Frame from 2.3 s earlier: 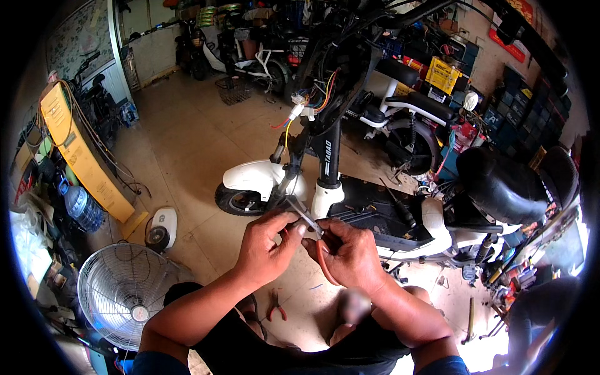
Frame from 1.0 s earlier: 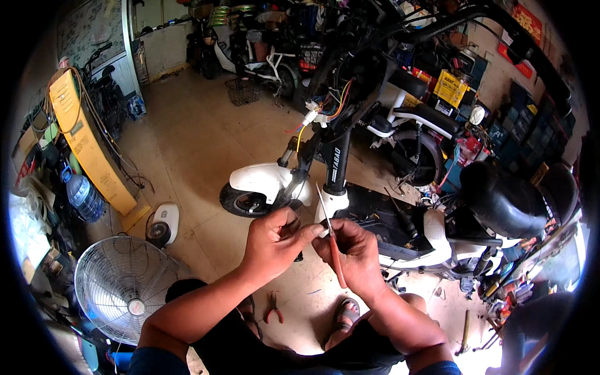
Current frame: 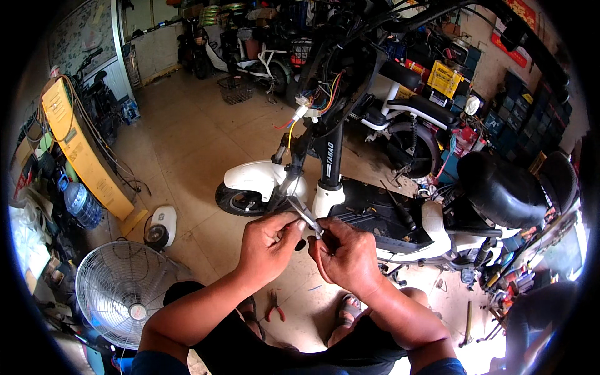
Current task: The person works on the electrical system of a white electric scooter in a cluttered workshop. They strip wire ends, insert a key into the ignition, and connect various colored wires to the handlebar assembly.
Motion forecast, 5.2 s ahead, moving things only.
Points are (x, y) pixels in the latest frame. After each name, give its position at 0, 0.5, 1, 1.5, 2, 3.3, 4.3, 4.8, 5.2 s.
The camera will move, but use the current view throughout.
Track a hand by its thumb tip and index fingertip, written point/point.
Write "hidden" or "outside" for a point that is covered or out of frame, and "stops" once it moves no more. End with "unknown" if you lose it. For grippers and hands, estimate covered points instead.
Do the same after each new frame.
red-handled scissors: (316, 232) (316, 242) (325, 235) (313, 233) (312, 234) (313, 242) (337, 231) (326, 241) (389, 204)
black ignition switch with red and green wires: (300, 244) (295, 255) (293, 244) (300, 244) (299, 241) hidden (306, 246) (284, 258) (288, 247)
left hand: (303, 227)/(304, 226) (318, 231)/(287, 241) (297, 217)/(292, 228) (296, 223)/(301, 228) (296, 226)/(300, 228) (313, 232)/(299, 238) (287, 214)/(300, 213) (271, 211)/(280, 213) (259, 199)/(274, 199)
right hand: (317, 241)/(321, 227) (311, 244)/(305, 239) (316, 235)/(313, 232) (314, 242)/(318, 225) (314, 241)/(317, 225) (307, 247)/(309, 236) (320, 225)/(318, 223) (308, 236)/(308, 239) (375, 217)/(379, 224)

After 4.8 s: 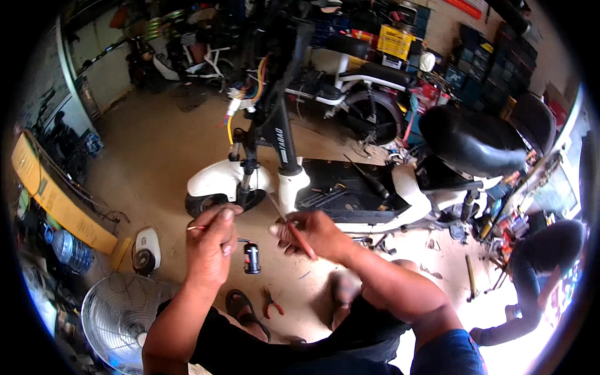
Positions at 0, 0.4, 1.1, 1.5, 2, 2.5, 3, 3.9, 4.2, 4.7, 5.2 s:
red-handled scissors: (292, 231) (358, 178) (363, 194) stops
black ignition switch with red and green wires: (250, 257) (252, 245) (280, 220) (417, 150) (503, 26) hidden hidden (325, 93) (314, 80) (309, 66) (311, 68)
black handlebar and steering assembly of the white scooter: (277, 61) (277, 61) (277, 61) (277, 61) (281, 29) (257, 49) (277, 34) (224, 52) (213, 54) (208, 54) (215, 54)
left hand: (226, 213)/(237, 212) (213, 204)/(229, 199) (246, 180)/(253, 184) (210, 180)/(226, 176) (211, 240)/(222, 233) (210, 192)/(211, 179) (257, 104)/(233, 69) (274, 36)/(256, 11) (270, 33)/(248, 11) (264, 33)/(238, 12) (270, 39)/(252, 4)
right hand: (274, 229)/(277, 232) (346, 194)/(353, 200) (280, 212)/(271, 216) (433, 135)/(427, 129) (524, 21)/(511, 3) unknown

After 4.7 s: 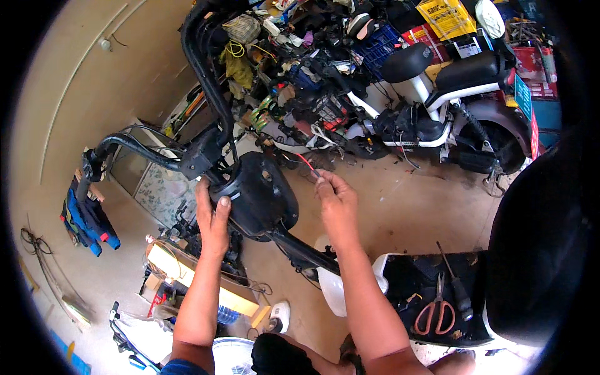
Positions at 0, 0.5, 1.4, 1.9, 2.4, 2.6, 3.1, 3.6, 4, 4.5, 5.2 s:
black ignition switch with red and green wires: (316, 174) (327, 169) (336, 180) (340, 185) (341, 186) (340, 187) (345, 194) (324, 174) (303, 183) (278, 194) (277, 176)
left hand: (223, 199)/(208, 178) (225, 206)/(196, 183) (267, 207)/(262, 180) (263, 194)/(262, 178) (262, 195)/(262, 177) (263, 193)/(261, 176) (255, 194)/(256, 178) (246, 274)/(247, 266) (248, 262)/(250, 251) (225, 245)/(225, 236) (187, 194)/(186, 186)
right hand: (319, 180)/(314, 175) (328, 177)/(326, 168) (340, 185)/(336, 181) (342, 188)/(340, 184) (343, 189)/(340, 185) (343, 190)/(340, 186) (349, 185)/(344, 183) (324, 178)/(321, 175) (301, 183)/(301, 175) (289, 205)/(286, 195) (284, 177)/(282, 173)

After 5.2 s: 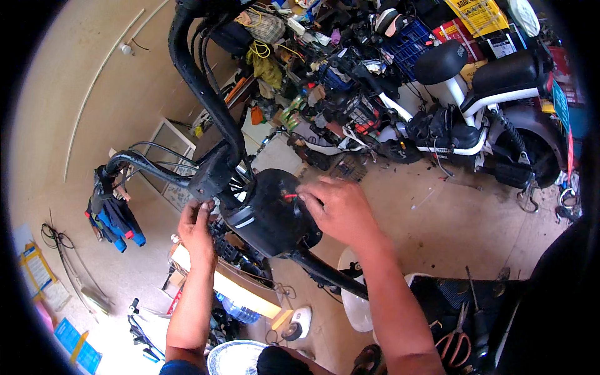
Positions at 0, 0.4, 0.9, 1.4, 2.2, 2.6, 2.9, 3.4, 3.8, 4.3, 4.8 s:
black ignition switch with red and green wires: (298, 195) (302, 198) (302, 198) (313, 198) (305, 196) (296, 196) (297, 193) stops
left hand: (206, 207)/(205, 198) (211, 189)/(216, 172) (242, 182)/(265, 173) (246, 183)/(259, 172) (243, 181)/(266, 171) (233, 182)/(261, 175) (247, 180)/(268, 174) (243, 179)/(264, 174) (250, 180)/(267, 175) (244, 179)/(263, 174) (245, 184)/(267, 176)
right hand: (306, 196)/(304, 191) (293, 197)/(295, 195) (293, 195)/(293, 179) (296, 200)/(309, 189) (301, 198)/(300, 184) (296, 206)/(294, 186) (302, 203)/(298, 178) (302, 204)/(300, 182) stops

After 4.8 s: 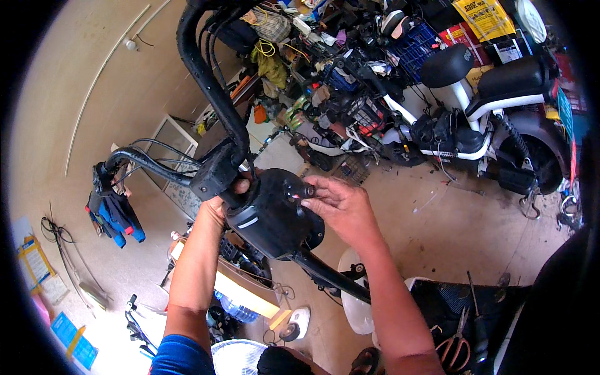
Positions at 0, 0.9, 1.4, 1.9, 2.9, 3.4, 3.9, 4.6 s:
black ignition switch with red and green wires: (302, 190) (301, 193) (302, 191) (299, 195) (299, 193) (297, 192) (297, 193) (349, 168)
left hand: (248, 183)/(270, 175) (245, 186)/(271, 173) (246, 190)/(259, 179) (241, 192)/(245, 183) (242, 191)/(247, 182) (243, 191)/(247, 182) (240, 191)/(244, 182) (241, 190)/(260, 179)
right hand: (308, 203)/(307, 181) (304, 203)/(304, 185) (304, 202)/(306, 186) (302, 206)/(303, 187) (298, 204)/(300, 184) (300, 203)/(302, 184) (299, 204)/(302, 184) (350, 171)/(361, 161)

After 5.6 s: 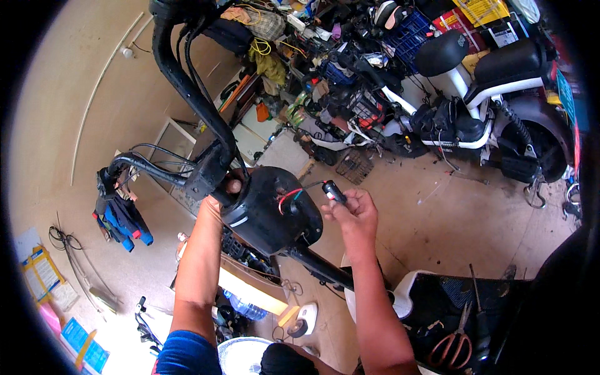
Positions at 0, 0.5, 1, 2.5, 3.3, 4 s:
black ignition switch with red and green wires: (334, 193) (342, 192) (336, 200) (298, 193) (298, 185) (294, 192)
left hand: (237, 188)/(262, 172) (239, 188)/(258, 173) (245, 176)/(263, 169) (240, 182)/(268, 172) (242, 184)/(270, 171) (247, 181)/(265, 174)
right hand: (335, 203)/(344, 194) (336, 203)/(350, 196) (329, 214)/(345, 211) (298, 202)/(297, 185) (299, 193)/(300, 178) (298, 200)/(295, 181)

